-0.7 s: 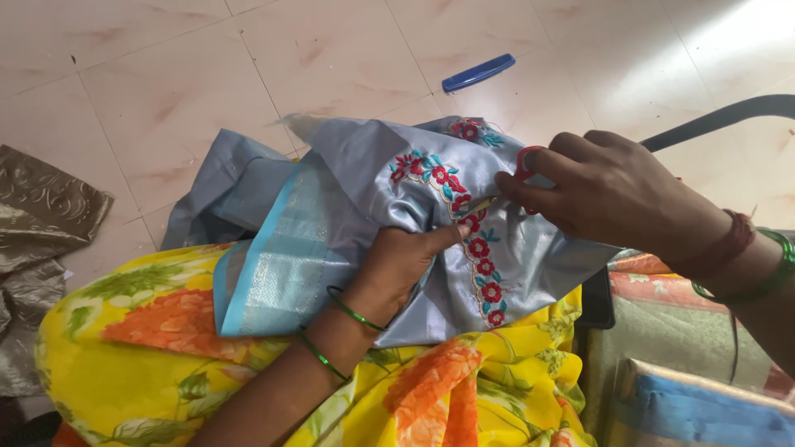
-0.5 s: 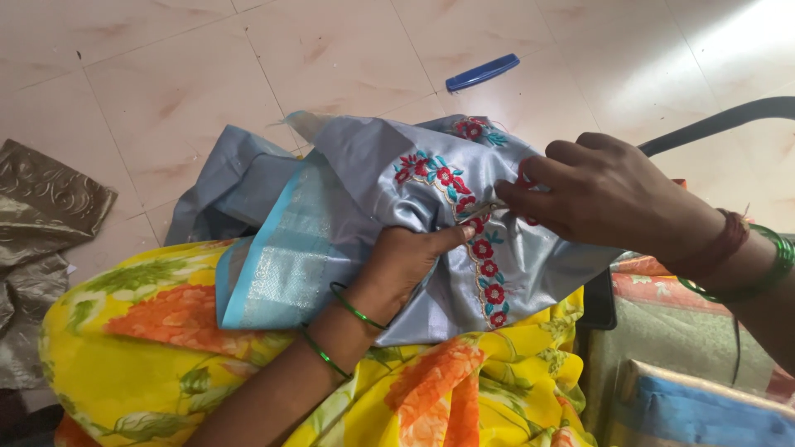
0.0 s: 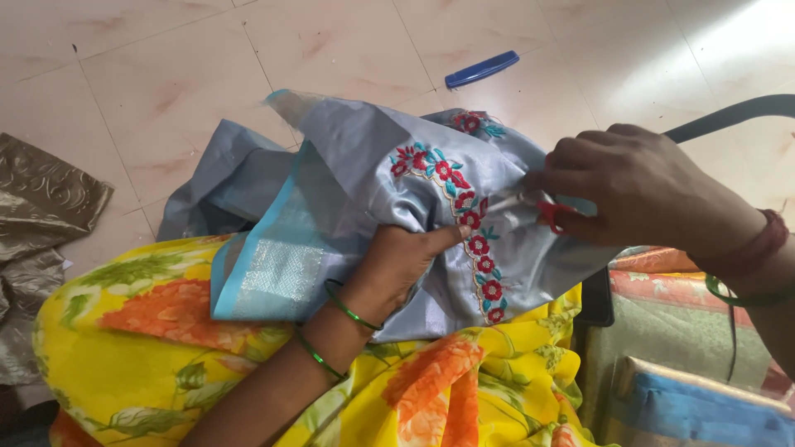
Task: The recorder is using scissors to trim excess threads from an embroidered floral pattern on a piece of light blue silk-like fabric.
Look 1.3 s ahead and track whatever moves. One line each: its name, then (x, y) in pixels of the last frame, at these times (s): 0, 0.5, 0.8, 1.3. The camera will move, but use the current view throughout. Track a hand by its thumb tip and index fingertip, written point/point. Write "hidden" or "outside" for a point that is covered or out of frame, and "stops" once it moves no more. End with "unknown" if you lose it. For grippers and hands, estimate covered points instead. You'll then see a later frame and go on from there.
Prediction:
right hand: (548, 217)/(530, 188) (551, 224)/(520, 204) (563, 226)/(543, 198) (548, 227)/(523, 205)

